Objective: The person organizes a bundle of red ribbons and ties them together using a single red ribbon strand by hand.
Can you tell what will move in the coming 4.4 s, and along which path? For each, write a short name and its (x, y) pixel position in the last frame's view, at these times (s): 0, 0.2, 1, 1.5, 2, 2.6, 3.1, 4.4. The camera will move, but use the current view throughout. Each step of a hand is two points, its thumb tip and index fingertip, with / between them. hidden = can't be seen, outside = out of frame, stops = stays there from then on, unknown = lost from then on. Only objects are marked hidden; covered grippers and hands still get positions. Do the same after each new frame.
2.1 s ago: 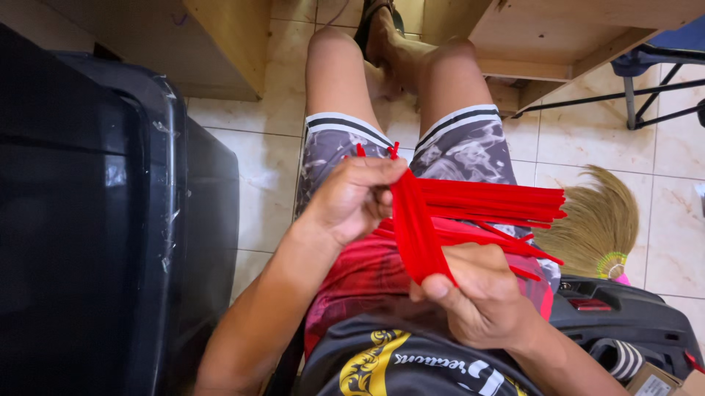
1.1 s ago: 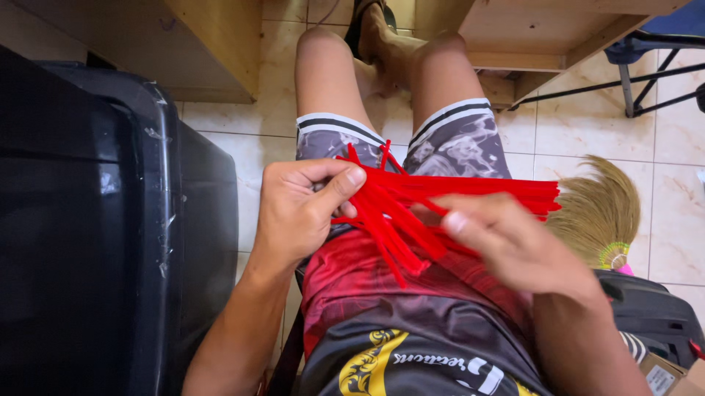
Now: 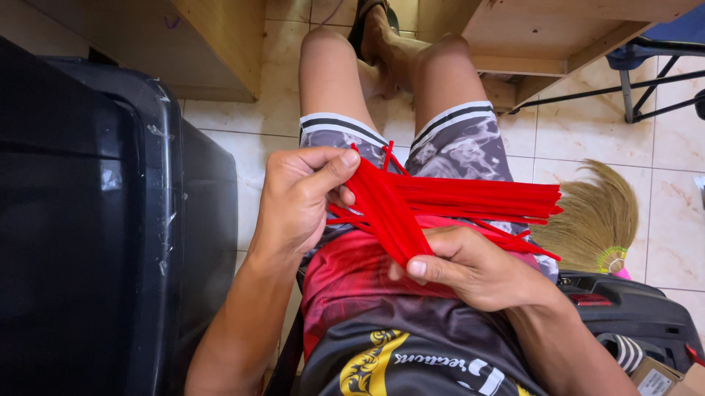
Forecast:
small folded bundle of red fuzzy ribbons: (388, 213) (387, 214) (389, 213) (405, 224) (422, 237) (419, 267) (430, 270) (445, 257)
left hand: (356, 153)/(361, 158) (355, 153)/(361, 158) (353, 149)/(361, 153) (392, 170)/(384, 179) (407, 246)/(421, 239) (426, 271)/(433, 279) (439, 287)/(447, 265) (435, 253)/(434, 251)
right hand: (405, 269)/(421, 289) (399, 266)/(414, 289) (410, 270)/(419, 298) (420, 272)/(417, 295) (439, 260)/(457, 295) (468, 257)/(436, 299) (448, 279)/(450, 306) (448, 277)/(445, 259)

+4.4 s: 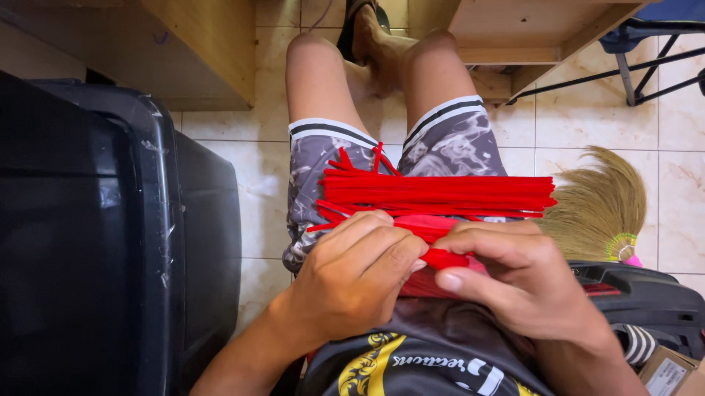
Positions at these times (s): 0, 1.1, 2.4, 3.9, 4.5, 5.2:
small folded bundle of red fuzzy ribbons: (430, 257) (423, 239) (418, 226) (390, 245) (391, 249) (395, 257)
left hand: (414, 255)/(417, 253) (398, 243)/(414, 234) (408, 198)/(412, 200) (416, 236)/(415, 223) (406, 229)/(410, 220) (419, 244)/(416, 231)
right hand: (435, 277)/(432, 259) (445, 237)/(449, 243) (434, 208)/(434, 208) (455, 244)/(457, 219) (424, 253)/(416, 235) (437, 258)/(436, 234)

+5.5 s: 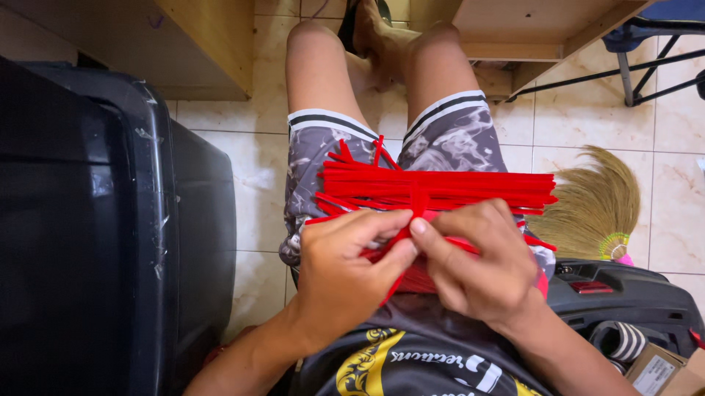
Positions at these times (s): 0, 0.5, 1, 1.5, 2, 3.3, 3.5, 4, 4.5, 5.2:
small folded bundle of red fuzzy ribbons: (390, 253) (400, 279) (408, 240) (426, 272) (423, 231) (424, 246) (428, 264) (421, 118) (447, 181) (470, 199)
left hand: (411, 234)/(410, 216) (424, 256)/(437, 268) (415, 238)/(415, 262) (435, 288)/(410, 290) (420, 229)/(411, 227) (424, 251)/(400, 273) (431, 267)/(396, 286) (428, 219)/(425, 193) (429, 240)/(423, 254) (426, 235)/(406, 261)
right hand: (432, 241)/(414, 227) (446, 242)/(439, 227) (431, 242)/(442, 244) (439, 262)/(439, 260) (437, 237)/(452, 248) (443, 265)/(440, 230) (441, 267)/(439, 262) (455, 212)/(463, 197) (430, 234)/(423, 221) (425, 220)/(428, 220)

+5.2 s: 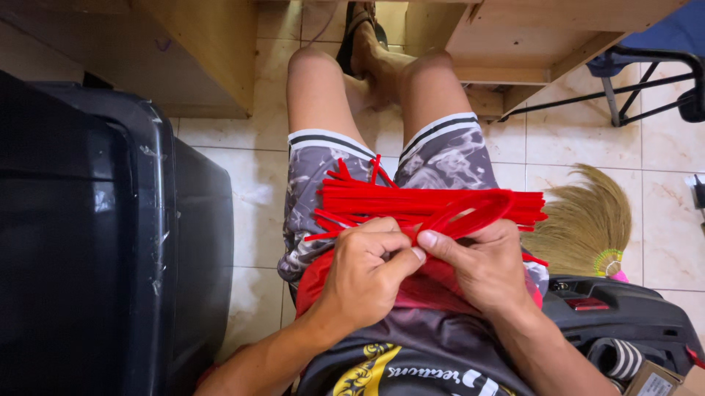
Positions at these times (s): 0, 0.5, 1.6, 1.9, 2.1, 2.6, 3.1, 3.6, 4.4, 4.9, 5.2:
small folded bundle of red fuzzy ribbons: (463, 216) (460, 224) (458, 215) (454, 250) (451, 234) (450, 233) (446, 227) (455, 222) (457, 240) (458, 237) (454, 232)
left hand: (421, 250)/(402, 275) (425, 259)/(408, 284) (424, 262)/(407, 289) (416, 282)/(399, 303) (412, 270)/(395, 290) (410, 263)/(404, 279) (409, 264)/(398, 283) (419, 265)/(396, 291) (418, 274)/(403, 295) (420, 276)/(405, 299) (420, 270)/(409, 289)
right hand: (420, 236)/(423, 236) (473, 194)/(476, 203) (434, 213)/(396, 230) (680, 121)/(629, 143) (503, 186)/(471, 177) (486, 193)/(516, 169) (484, 179)/(492, 171) (431, 216)/(391, 240) (490, 224)/(424, 214) (530, 175)/(452, 178) (473, 187)/(442, 194)

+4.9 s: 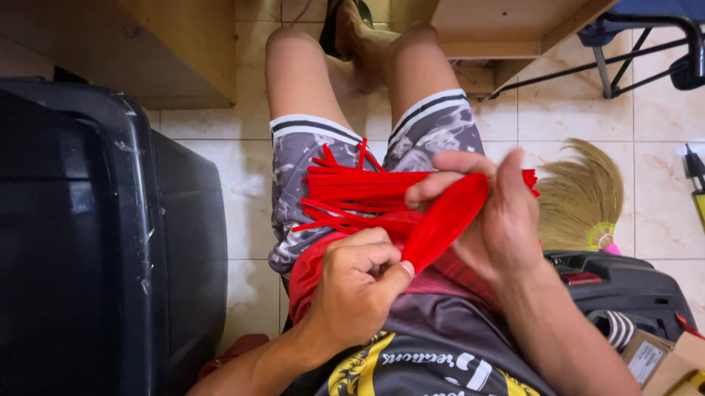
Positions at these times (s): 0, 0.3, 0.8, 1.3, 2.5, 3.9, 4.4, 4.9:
small folded bundle of red fuzzy ribbons: (445, 222) (441, 217) (435, 212) (440, 231) (441, 223) (428, 208) (402, 262) (404, 270)
left hand: (408, 263)/(394, 287) (407, 258)/(398, 277) (406, 254)/(396, 271) (423, 260)/(407, 283) (413, 253)/(400, 278) (397, 251)/(378, 274) (411, 227)/(425, 238) (416, 232)/(419, 264)
right hand: (517, 154)/(437, 161) (459, 169)/(428, 178) (440, 177)/(407, 207) (484, 144)/(475, 196) (458, 158)/(443, 208) (464, 167)/(456, 154) (426, 219)/(396, 209) (422, 213)/(408, 220)

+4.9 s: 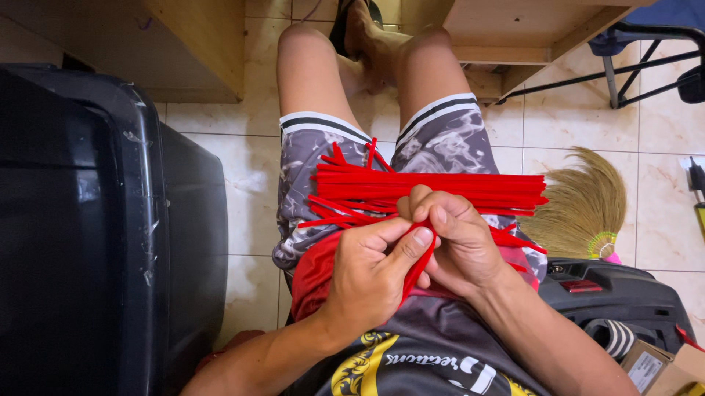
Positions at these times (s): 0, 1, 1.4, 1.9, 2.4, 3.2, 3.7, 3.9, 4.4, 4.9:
small folded bundle of red fuzzy ribbons: (414, 270) (382, 218) (362, 210) (366, 185) (370, 209) (370, 209) (389, 228) (415, 231) (421, 253) (423, 258)
left hand: (429, 231)/(429, 264) (384, 191)/(400, 199) (333, 164)/(290, 211) (403, 207)/(423, 216) (323, 157)/(334, 161) (348, 170)/(358, 170) (354, 187)/(350, 163) (382, 203)/(379, 180) (395, 203)/(399, 210) (399, 207)/(399, 216)
right hand: (435, 213)/(420, 219) (408, 242)/(410, 271) (406, 260)/(396, 264) (405, 241)/(404, 271) (418, 258)/(412, 279) (412, 257)/(415, 288) (441, 254)/(421, 218) (417, 235)/(420, 199) (413, 232)/(418, 211) (412, 235)/(412, 220)

